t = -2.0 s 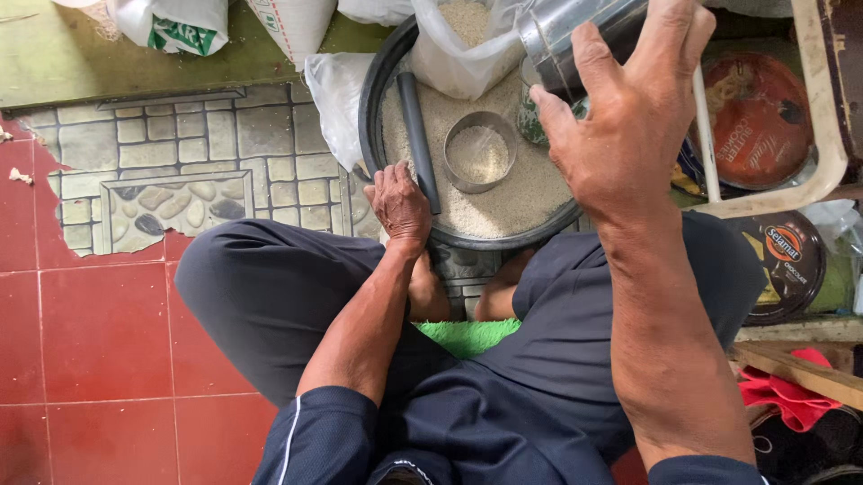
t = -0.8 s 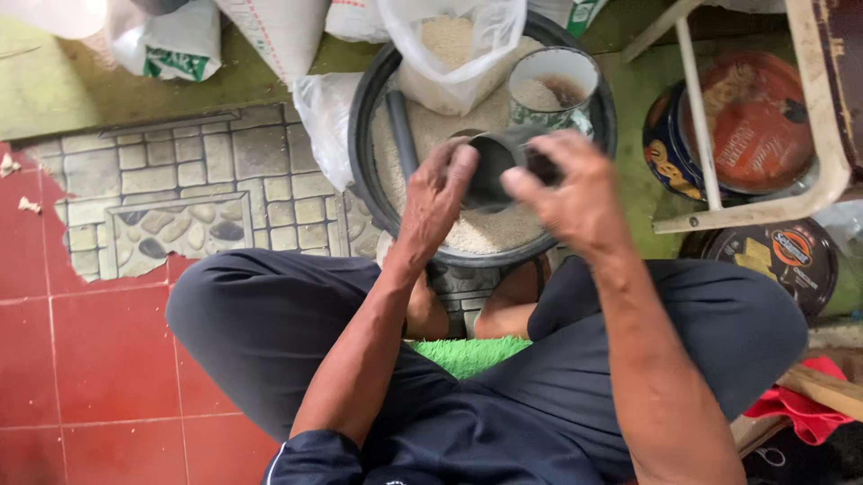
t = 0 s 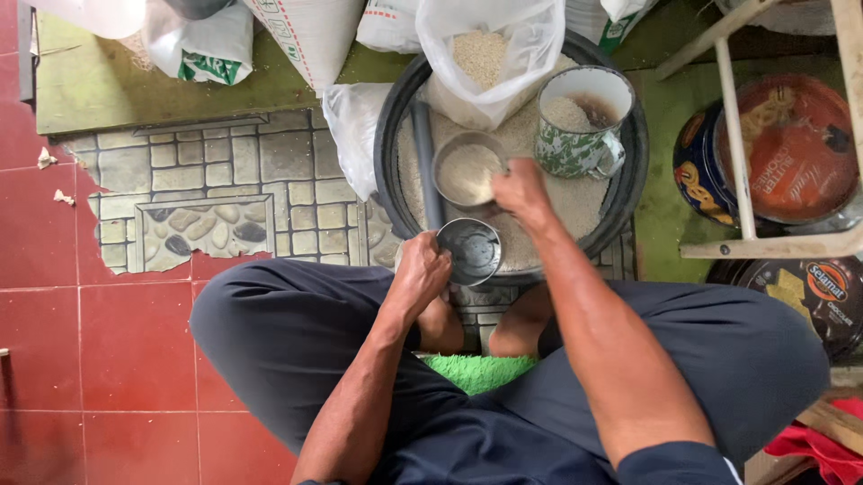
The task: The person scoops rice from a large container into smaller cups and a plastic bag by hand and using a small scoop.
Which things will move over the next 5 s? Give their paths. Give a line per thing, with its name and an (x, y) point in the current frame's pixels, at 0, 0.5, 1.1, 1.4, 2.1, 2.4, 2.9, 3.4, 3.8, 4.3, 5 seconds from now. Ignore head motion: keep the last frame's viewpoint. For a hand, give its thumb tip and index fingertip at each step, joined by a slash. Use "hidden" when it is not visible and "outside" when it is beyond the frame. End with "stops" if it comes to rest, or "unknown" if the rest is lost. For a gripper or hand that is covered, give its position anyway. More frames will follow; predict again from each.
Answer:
dark grey measuring cup: (468, 252) (475, 220) (484, 211) (484, 211) (484, 211) (484, 211) (488, 211) (521, 198) (520, 198) (529, 198) (533, 205)
steel measuring cup: (469, 170) (461, 150) stops
green and white enamel mug: (581, 121) (581, 121) (578, 114) (589, 103) (567, 167) (572, 161) (616, 144) (665, 120) (648, 143) (645, 153) (649, 146)
left hand: (444, 253)/(445, 253) (453, 226)/(453, 235) (486, 229)/(485, 251) (530, 256)/(513, 253) (558, 216)/(549, 215) (572, 233)/(572, 189) (477, 212)/(459, 222) (508, 209)/(508, 218) (495, 215)/(502, 229) (520, 234)/(512, 232) (470, 206)/(469, 209)
right hand: (498, 175)/(505, 181) (596, 135)/(585, 145) (585, 127)/(601, 138) (579, 167)/(586, 154) (562, 195)/(589, 199) (587, 172)/(606, 180) (639, 144)/(674, 166) (687, 118)/(767, 157) (652, 141)/(696, 127) (628, 153)/(723, 170) (623, 148)/(720, 167)

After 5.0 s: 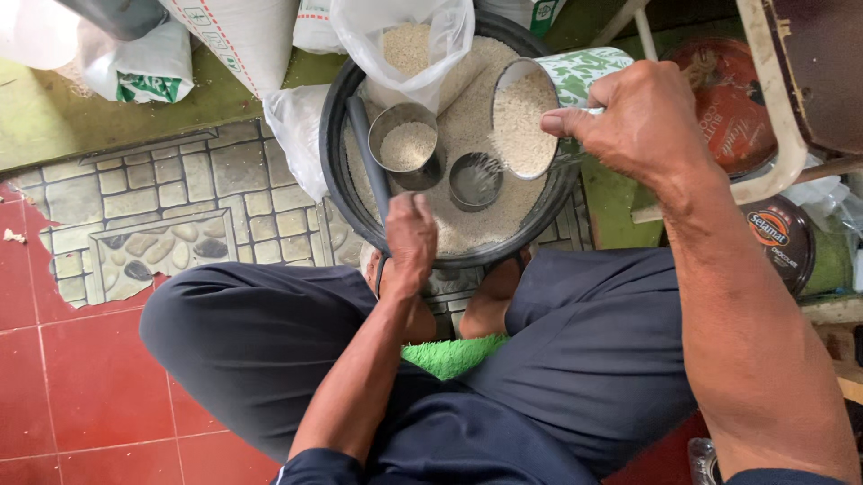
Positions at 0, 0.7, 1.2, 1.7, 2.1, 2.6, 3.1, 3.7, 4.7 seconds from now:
green and white enamel mug: (557, 112) (560, 109) (559, 112) (559, 105) (576, 90) (575, 89) (570, 88) (576, 83) (563, 85)
left hand: (419, 196)/(420, 199) (403, 215)/(406, 211) stops
right hand: (540, 119)/(625, 125) (541, 124)/(627, 133) (532, 135)/(628, 141) (533, 128)/(612, 141) (540, 122)/(627, 135) (535, 127)/(617, 140) (520, 140)/(598, 140) (522, 132)/(609, 141) (514, 147)/(587, 134)

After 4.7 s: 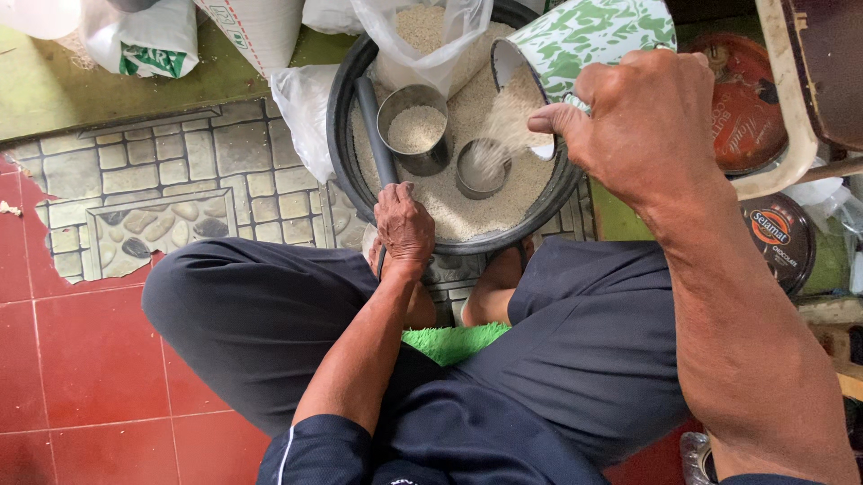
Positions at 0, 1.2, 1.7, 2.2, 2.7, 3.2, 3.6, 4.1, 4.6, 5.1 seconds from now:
green and white enamel mug: (580, 59) (581, 57) (594, 53) (594, 52) (577, 56) (600, 53) (586, 50) (575, 50) (569, 53) (545, 61)
right hand: (526, 123)/(601, 111) (523, 125)/(599, 113) (532, 115)/(606, 102) (527, 122)/(596, 98) (514, 132)/(581, 111) (533, 119)/(601, 107) (523, 128)/(590, 111) (516, 128)/(585, 116) (517, 135)/(574, 118) (568, 31)/(595, 68)

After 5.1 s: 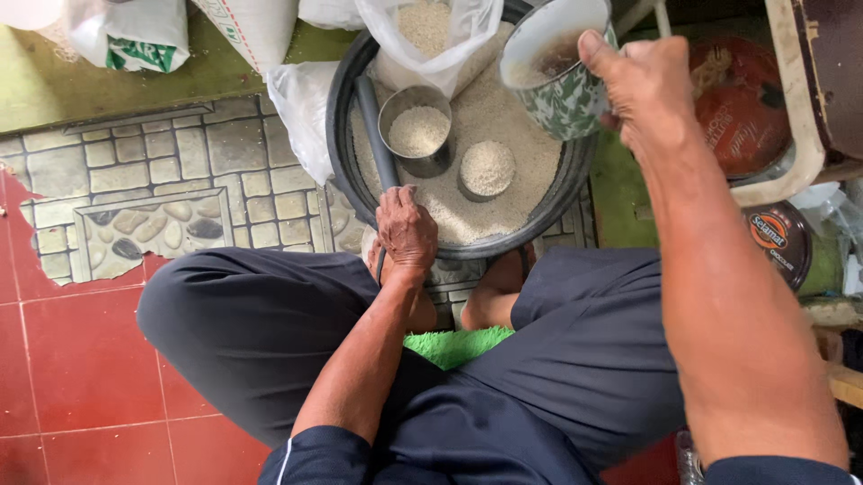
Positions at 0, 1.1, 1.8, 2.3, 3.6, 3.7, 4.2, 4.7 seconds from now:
green and white enamel mug: (557, 70) (532, 74) (535, 99) (532, 90) stops
grey plastic pipe: (378, 139) (359, 136) (455, 207) (476, 206) (484, 164) (471, 162) (358, 145) (322, 154)
left hand: (414, 206)/(414, 190) (369, 180)/(368, 173) (429, 262)/(426, 230) (437, 237)/(448, 211) (436, 204)/(442, 175) (425, 205)/(430, 176) (356, 197)/(352, 180) (340, 223)/(331, 201)
right hand: (579, 38)/(607, 78) (548, 71)/(565, 116) (557, 117)/(563, 135) (539, 175)/(548, 170) (554, 122)/(548, 122) (573, 106)/(567, 111) (547, 137)/(545, 138) (532, 146)/(536, 141)

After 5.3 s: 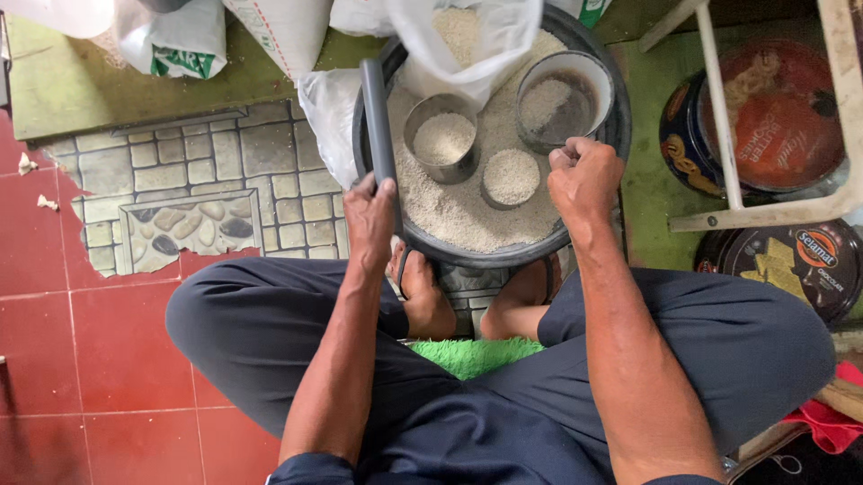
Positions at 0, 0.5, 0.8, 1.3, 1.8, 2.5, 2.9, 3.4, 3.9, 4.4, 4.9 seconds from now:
dark grey measuring cup: (511, 179) (505, 175) (501, 175) (498, 178) (511, 176) (550, 133) (552, 131) (553, 130) (532, 128) (527, 129) (528, 118)
steel measuring cup: (442, 136) (442, 136) (442, 136) (442, 136) (442, 136) (444, 135) (454, 167) (464, 165) (456, 168) stops
grey plastic pipe: (379, 135) (402, 146) (402, 142) (400, 155) stops
left hand: (383, 185)/(389, 184) (410, 197)/(394, 182) (400, 185)/(400, 177) (469, 159)/(487, 161) (477, 162)/(491, 156) (440, 163)/(427, 175) (429, 184)/(422, 179) (438, 182)/(428, 171) (376, 172)/(364, 174) (383, 175)/(361, 173) (387, 176)/(361, 174)
right hand: (558, 154)/(559, 153) (483, 209)/(528, 145) (488, 196)/(518, 148) (482, 208)/(508, 144) (527, 171)/(525, 157) (575, 150)/(573, 138) (575, 147)/(581, 130) (563, 148)/(597, 127) (543, 134)/(575, 118) (535, 135)/(585, 112) (533, 128)/(583, 96)

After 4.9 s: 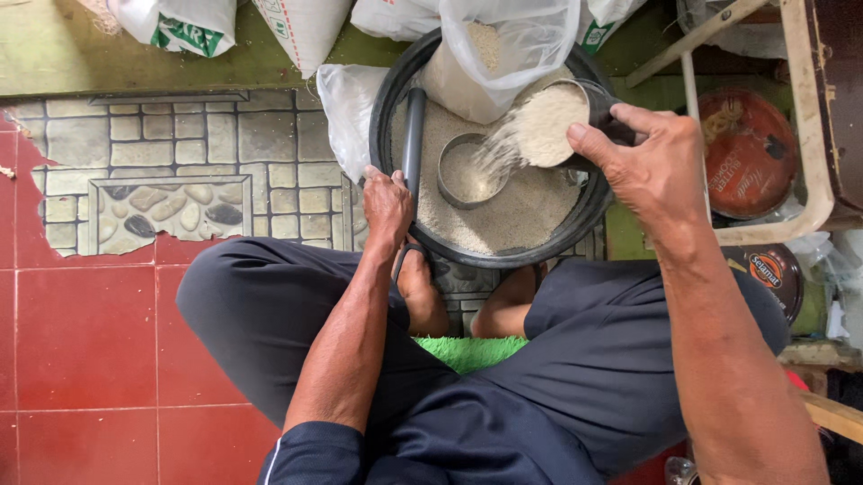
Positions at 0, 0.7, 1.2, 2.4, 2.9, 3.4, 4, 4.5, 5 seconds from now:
dark grey measuring cup: (564, 124) (577, 119) (581, 115) (596, 105) (590, 97) (604, 93) (586, 88) (593, 86) (604, 87)
right hand: (570, 132)/(613, 109) (583, 126)/(607, 128) (573, 127)/(619, 93) (563, 125)/(610, 92) (552, 124)/(604, 84) (565, 126)/(615, 89) (539, 124)/(598, 89) (544, 123)/(603, 89) (552, 122)/(614, 90)

